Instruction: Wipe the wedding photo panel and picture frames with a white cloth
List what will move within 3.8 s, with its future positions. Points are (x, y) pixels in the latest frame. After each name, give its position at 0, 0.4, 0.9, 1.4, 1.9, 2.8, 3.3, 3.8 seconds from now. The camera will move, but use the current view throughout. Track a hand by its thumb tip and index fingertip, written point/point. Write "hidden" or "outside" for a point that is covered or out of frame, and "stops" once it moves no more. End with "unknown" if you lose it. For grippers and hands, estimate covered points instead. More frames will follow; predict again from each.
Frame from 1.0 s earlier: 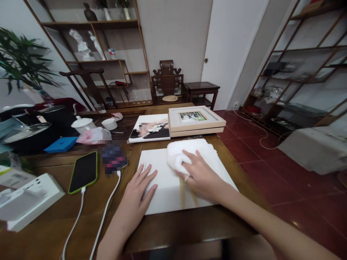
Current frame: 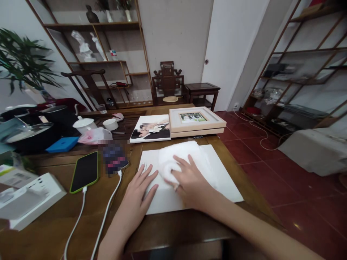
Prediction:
white cloth: (183, 163) (186, 191) (179, 152) (185, 199) (181, 163) (173, 155) (184, 181) (167, 186)
left hand: (156, 186)/(159, 173) (152, 185)/(159, 175) (152, 184)/(159, 172) (150, 184)/(156, 170) (150, 182)/(152, 168) (147, 183)/(150, 169) (147, 182)/(149, 169) (135, 180)/(140, 162)
right hand: (171, 181)/(167, 179) (168, 219)/(164, 211) (163, 161)/(163, 163) (165, 241)/(164, 232) (165, 179)/(162, 176) (157, 167)/(159, 171) (174, 206)/(168, 203) (152, 223)/(147, 215)

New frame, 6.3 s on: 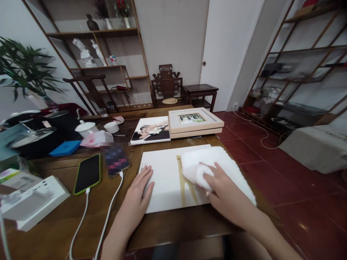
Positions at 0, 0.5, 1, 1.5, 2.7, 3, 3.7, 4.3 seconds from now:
white cloth: (213, 170) (208, 151) (219, 183) (199, 152) (207, 195) (194, 153) (196, 164) (200, 196)
right hand: (212, 189)/(200, 187) (208, 170)/(195, 165) (230, 218)/(217, 215) (194, 168)/(187, 166) (206, 235)/(198, 226) (186, 168)/(182, 162) (183, 182)/(179, 175) (187, 240)/(181, 225)

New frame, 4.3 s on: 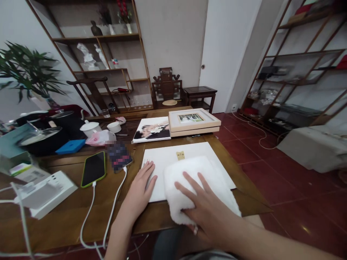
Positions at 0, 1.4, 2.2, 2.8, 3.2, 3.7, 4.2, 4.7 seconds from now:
white cloth: (198, 186) (180, 179) (169, 180) (159, 149) (197, 142) (209, 172) (194, 147) (210, 173)
left hand: (156, 176)/(157, 165) (152, 176)/(156, 166) (140, 171)/(142, 155) (155, 175)/(158, 165) (157, 176)/(157, 166) stops
right hand: (186, 224)/(180, 212) (168, 213)/(163, 203) (161, 215)/(155, 207) (145, 160)/(148, 159) (187, 144)/(188, 145) (197, 185)/(192, 183) (184, 148)/(185, 154) (204, 193)/(200, 194)

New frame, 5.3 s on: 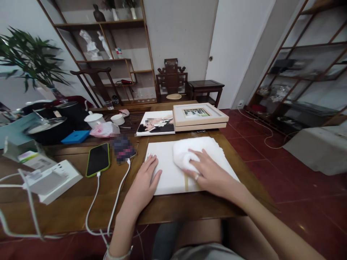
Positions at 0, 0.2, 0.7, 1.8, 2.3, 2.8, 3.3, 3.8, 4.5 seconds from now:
white cloth: (199, 155) (193, 178) (188, 142) (191, 178) (180, 145) (187, 187) (172, 154) (182, 146) (206, 139)
left hand: (161, 171)/(159, 160) (159, 170)/(159, 160) (159, 170)/(160, 160) (158, 170)/(160, 160) (158, 170)/(159, 160) (155, 170)/(159, 160) (147, 164)/(147, 150) (159, 169)/(161, 159) (159, 170)/(162, 160)
right hand: (187, 172)/(183, 170) (184, 207)/(174, 203) (175, 148)/(175, 149) (166, 207)/(170, 196) (166, 158)/(165, 155) (175, 221)/(168, 210) (161, 172)/(157, 169) (170, 158)/(172, 159) (196, 143)/(196, 146)

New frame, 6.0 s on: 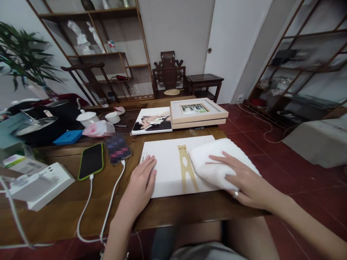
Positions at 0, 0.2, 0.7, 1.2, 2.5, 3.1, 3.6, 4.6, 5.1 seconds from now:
white cloth: (220, 160) (212, 146) (219, 155) (209, 146) (205, 170) (187, 145) (188, 177) (181, 157) (184, 167)
right hand: (229, 187)/(225, 191) (214, 164)/(213, 166) (222, 178)/(217, 180) (207, 163)/(203, 162) (194, 196)/(186, 187) (180, 161)/(175, 157) (176, 215)/(170, 205) (172, 181)/(166, 174) (167, 193)/(163, 185)

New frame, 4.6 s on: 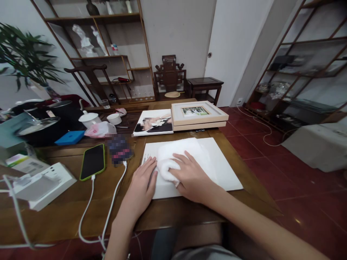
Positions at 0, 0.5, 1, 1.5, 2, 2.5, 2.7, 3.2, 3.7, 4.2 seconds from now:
white cloth: (183, 158) (186, 168) (179, 152) (181, 168) (166, 144) (202, 141) (206, 154) (202, 145) (223, 165) (206, 143)
left hand: (157, 172)/(160, 161) (156, 172)/(160, 163) (149, 169)/(150, 152) (155, 172)/(156, 156) (157, 172)/(162, 163) stops
right hand: (174, 182)/(168, 175) (169, 193)/(165, 186) (167, 173)/(162, 167) (180, 195)/(175, 193) (153, 153)/(155, 155) (192, 146)/(189, 148) (201, 168)/(197, 169) (198, 153)/(201, 158) (227, 187)/(212, 184) (204, 159)/(199, 157)

